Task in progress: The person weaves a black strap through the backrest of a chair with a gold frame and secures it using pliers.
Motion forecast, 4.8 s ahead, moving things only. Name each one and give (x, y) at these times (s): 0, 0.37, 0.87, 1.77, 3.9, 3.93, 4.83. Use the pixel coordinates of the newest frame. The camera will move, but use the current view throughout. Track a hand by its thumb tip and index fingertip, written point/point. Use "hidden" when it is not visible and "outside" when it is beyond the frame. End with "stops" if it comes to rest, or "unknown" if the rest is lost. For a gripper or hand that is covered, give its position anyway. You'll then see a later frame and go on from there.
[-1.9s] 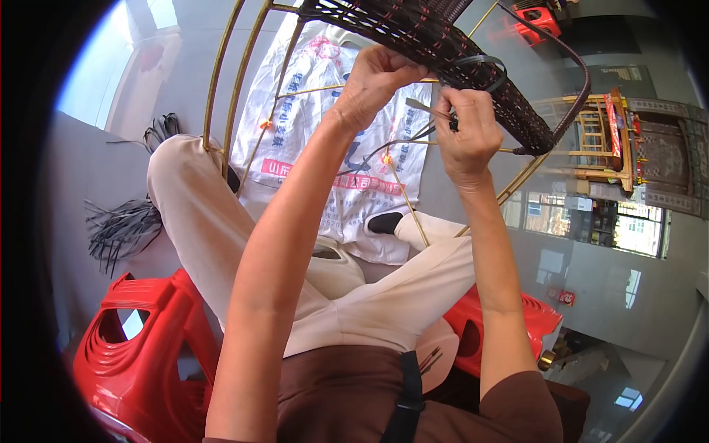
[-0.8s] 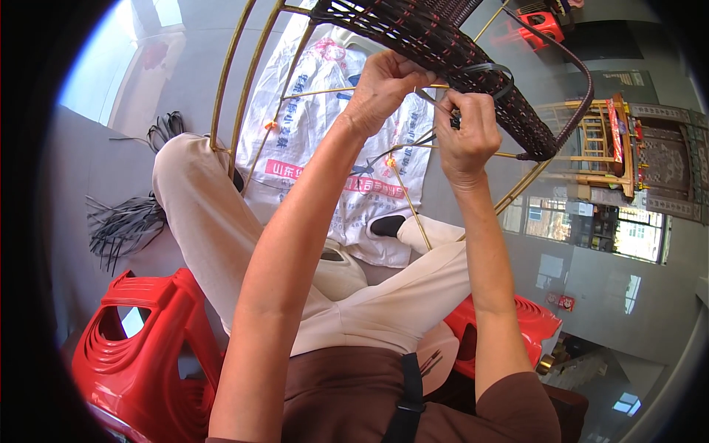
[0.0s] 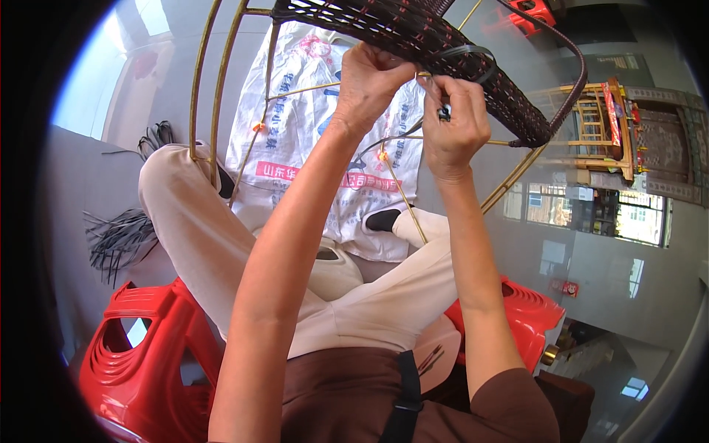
woven chair with gold frame: (427, 39) (428, 41) (424, 40) (429, 47) (434, 53) (433, 53) (439, 57)
black strap: (463, 50) (475, 47) (472, 44) (441, 36) (415, 29) (414, 29) (430, 41)
screwdriver with yellow and black handle: (439, 102) (517, 90) (483, 148) (428, 102) (442, 130) (442, 130) (423, 125)
left hand: (417, 70)/(416, 55) (414, 65)/(416, 53) (414, 68)/(414, 58) (401, 64)/(404, 52) (387, 58)/(388, 47) (385, 58)/(386, 47) (394, 60)/(393, 52)
right hand: (434, 87)/(438, 82) (485, 61)/(491, 64) (475, 140)/(469, 133) (428, 123)/(431, 102) (424, 129)/(427, 125) (421, 126)/(424, 121) (407, 111)/(422, 102)

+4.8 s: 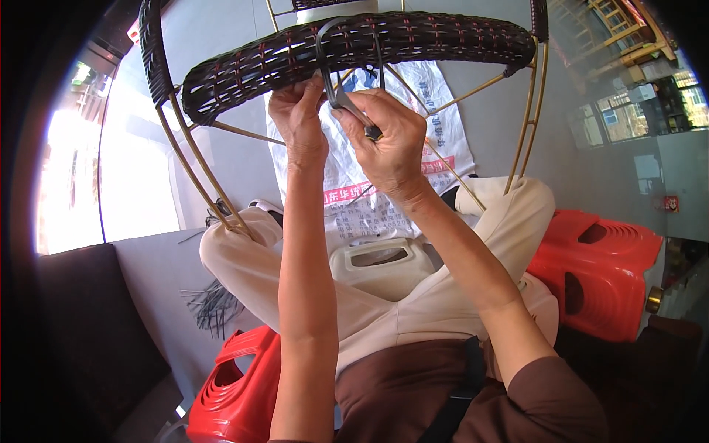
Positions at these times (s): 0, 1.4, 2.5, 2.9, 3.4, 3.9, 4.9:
woven chair with gold frame: (354, 42) (354, 41) (352, 44) (355, 42) (344, 48) (342, 50) (336, 51)
black strap: (322, 42) (324, 41) (332, 45) (330, 45) (337, 48) (342, 47) (325, 53)
screwdriver with yellow and black handle: (361, 117) (385, 76) (419, 118) outside outside outside outside
left hand: (317, 75)/(313, 69) (321, 75)/(317, 64) (318, 80)/(315, 63) (318, 81)/(318, 60) (309, 67)/(316, 54) (309, 75)/(314, 65) (332, 88)/(319, 68)
right hand: (339, 116)/(342, 100) (336, 76)/(339, 74) (406, 103)/(404, 71) (443, 6)/(446, 13) stops

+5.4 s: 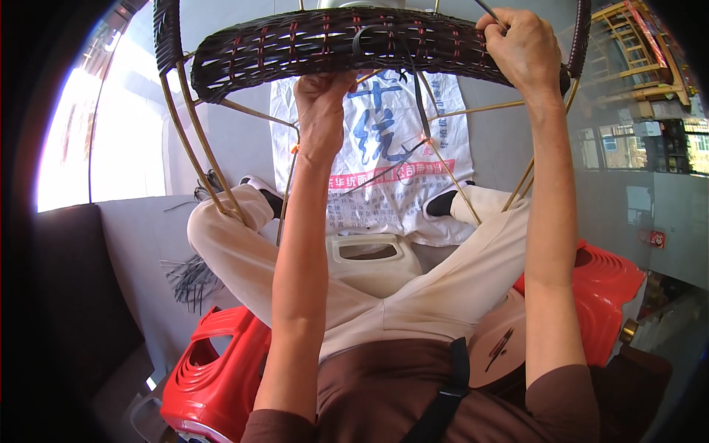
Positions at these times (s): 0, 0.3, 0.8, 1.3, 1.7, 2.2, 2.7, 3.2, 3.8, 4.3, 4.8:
woven chair with gold frame: (371, 40) (375, 45) (378, 61) (374, 30) (346, 23) (377, 31) (387, 31) stops
black strap: (358, 40) (351, 55) (354, 75) (341, 59) (337, 63) (340, 60) (359, 56) (363, 62) stops
screwdriver with yellow and black handle: (495, 18) (493, 24) (502, 47) (588, 238) (545, 321) (513, 349) (508, 354) stops
left hand: (355, 73)/(356, 64) (347, 79)/(354, 80) (350, 99)/(358, 96) (326, 60)/(339, 50) (296, 56)/(314, 49) (325, 59)/(339, 50) (329, 54)/(343, 46) (345, 48)/(356, 45) (341, 50)/(359, 44) (341, 50)/(355, 42) (343, 51)/(357, 49)
right hand: (494, 24)/(486, 23) (495, 34)/(487, 32) (500, 50)/(493, 46) (566, 223)/(567, 211) (535, 325)/(534, 322) (515, 342)/(520, 339) (544, 302)/(554, 291) (371, 96)/(345, 89) (371, 94)/(367, 105) (367, 89)/(358, 95) (366, 81)/(356, 87)

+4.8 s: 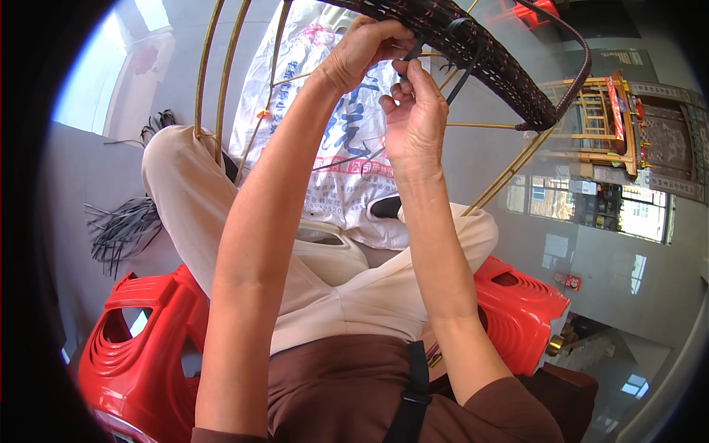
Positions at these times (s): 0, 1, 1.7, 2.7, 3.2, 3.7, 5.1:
woven chair with gold frame: (446, 31) (441, 23) (438, 38) (431, 39) (447, 44) (448, 45) (438, 86)
black strap: (415, 49) (437, 43) (406, 47) (390, 50) (391, 42) (384, 43) (368, 105)
left hand: (402, 31)/(412, 36) (403, 9)/(426, 21) (388, 22)/(406, 33) (377, 40)/(391, 55) (385, 50)/(385, 66) (381, 53)/(380, 68) (368, 105)/(364, 122)
right hand: (417, 64)/(403, 65) (424, 45)/(411, 50) (490, 33)/(485, 46) (499, 36)/(498, 49) (484, 30)/(482, 40) (482, 32)/(480, 42) (479, 87)/(482, 98)

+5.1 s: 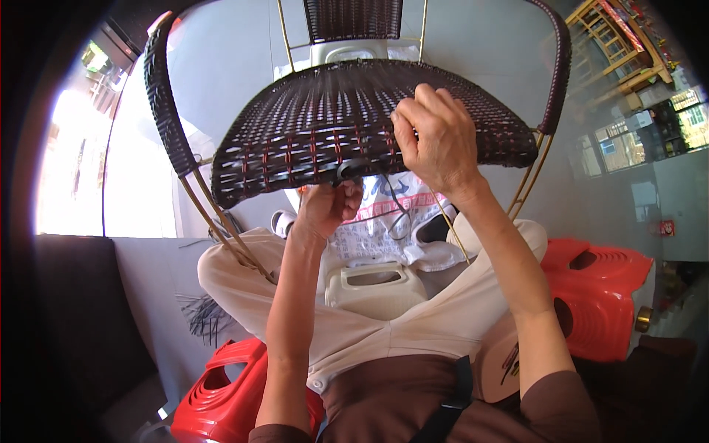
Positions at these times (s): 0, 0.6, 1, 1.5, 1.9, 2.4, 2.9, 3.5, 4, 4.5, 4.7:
woven chair with gold frame: (366, 138) (369, 98) (361, 83) (360, 61) (358, 53) (350, 41) (352, 36) stops
black strap: (343, 171) (338, 123) (339, 102) (342, 83) (340, 74) (336, 62) (340, 57) (335, 63) stops
left hand: (345, 170)/(346, 186) (340, 139)/(343, 144) (343, 120)/(344, 126) (340, 97)/(344, 103) (338, 86)/(342, 92) (337, 74)/(342, 79) (337, 69)/(342, 74) (332, 75)/(336, 80) (328, 69)/(332, 78) (333, 56)/(330, 62) (330, 58)/(327, 64)
right hand: (400, 115)/(411, 121) (391, 69)/(400, 77) (391, 48)/(401, 59) (385, 27)/(391, 36) (386, 21)/(386, 30) (373, 14)/(380, 19) (374, 9)/(378, 16) (376, 17)/(383, 30) (337, 64)/(337, 74) (341, 73)/(338, 78) (342, 71)/(341, 75)

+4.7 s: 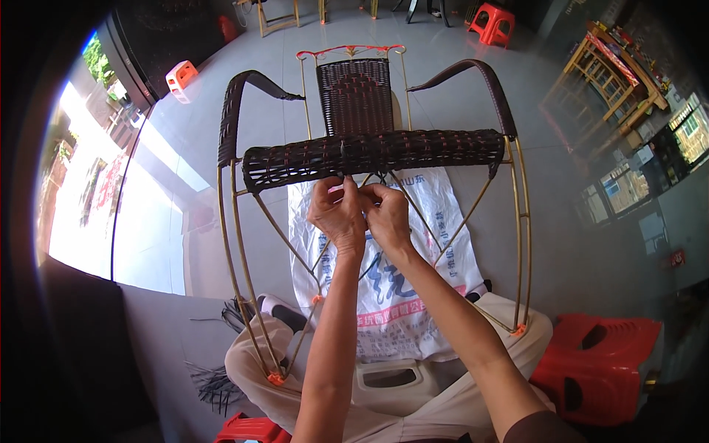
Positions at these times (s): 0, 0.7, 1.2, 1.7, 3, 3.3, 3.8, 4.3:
left hand: (346, 178)/(343, 184) (345, 181)/(342, 187) (343, 184)/(340, 182) (346, 189)/(342, 186) (328, 192)/(331, 185) (341, 185)/(354, 185) (336, 193)/(341, 196) (346, 213)/(347, 212)
right hand: (359, 194)/(357, 196) (362, 190)/(363, 192) (363, 190)/(361, 196) (358, 181)/(360, 176) (349, 190)/(341, 190) (354, 189)/(346, 186) (370, 198)/(361, 196) (349, 190)/(339, 189)

